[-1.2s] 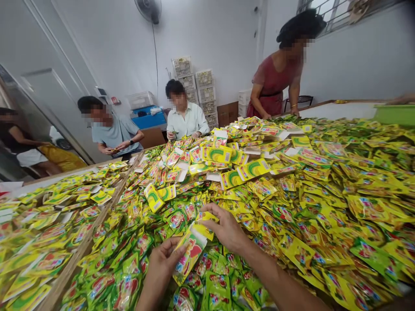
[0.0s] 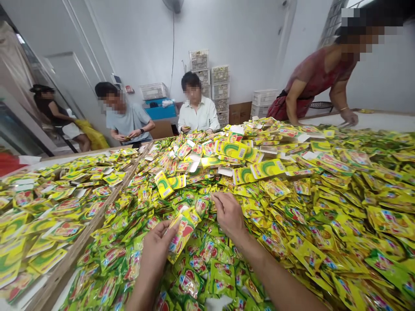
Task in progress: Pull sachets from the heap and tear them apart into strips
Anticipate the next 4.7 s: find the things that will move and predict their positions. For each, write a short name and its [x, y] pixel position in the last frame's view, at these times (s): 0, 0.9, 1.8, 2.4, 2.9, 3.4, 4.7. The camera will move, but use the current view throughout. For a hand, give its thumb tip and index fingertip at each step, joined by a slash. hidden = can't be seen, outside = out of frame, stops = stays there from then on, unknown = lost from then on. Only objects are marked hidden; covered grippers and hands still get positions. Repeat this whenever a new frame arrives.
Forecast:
yellow printed carton: [182, 232] [186, 241] [187, 234] [188, 238] [185, 245] [188, 245] hidden
green sachet: [204, 206] [196, 214] hidden hidden hidden hidden hidden
left hand: [180, 224]/[178, 224] [188, 231]/[186, 229] [183, 224]/[183, 223] [185, 227]/[187, 226] [188, 230]/[190, 223] [188, 231]/[192, 223] [156, 207]/[153, 201]
right hand: [212, 199]/[207, 198] [201, 211]/[198, 211] [201, 209]/[200, 198] [201, 220]/[205, 224] [200, 227]/[205, 231] [197, 223]/[200, 220] [217, 211]/[215, 210]

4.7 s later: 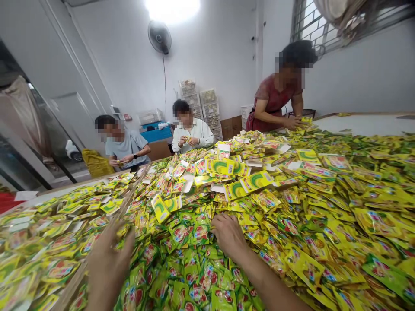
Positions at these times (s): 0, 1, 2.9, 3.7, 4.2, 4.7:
yellow carton with green arc: [160, 208] [160, 208] hidden [195, 276] [190, 268] [187, 260]
green and yellow sachets: hidden [195, 242] [210, 226] [203, 250] hidden hidden
left hand: [151, 232]/[148, 227] [198, 244]/[196, 241] unknown
right hand: [214, 230]/[211, 229] [200, 228]/[198, 234] [203, 224]/[203, 221] [200, 253]/[194, 247] [200, 248]/[198, 247] unknown

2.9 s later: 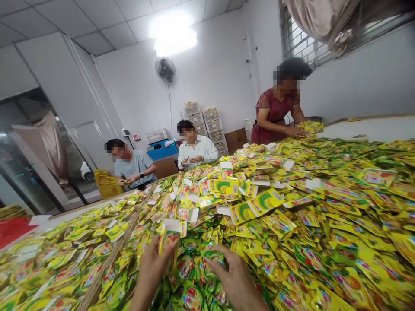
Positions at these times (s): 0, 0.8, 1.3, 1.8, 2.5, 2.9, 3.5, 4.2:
yellow carton with green arc: hidden outside outside [190, 304] hidden hidden hidden hidden
green and yellow sachets: [215, 257] [209, 288] hidden hidden hidden hidden hidden hidden
yellow and green sachets: hidden hidden hidden hidden hidden [209, 250] [199, 270] [203, 287]
right hand: [207, 256]/[207, 250] [206, 293]/[199, 285] [205, 287]/[203, 285] unknown

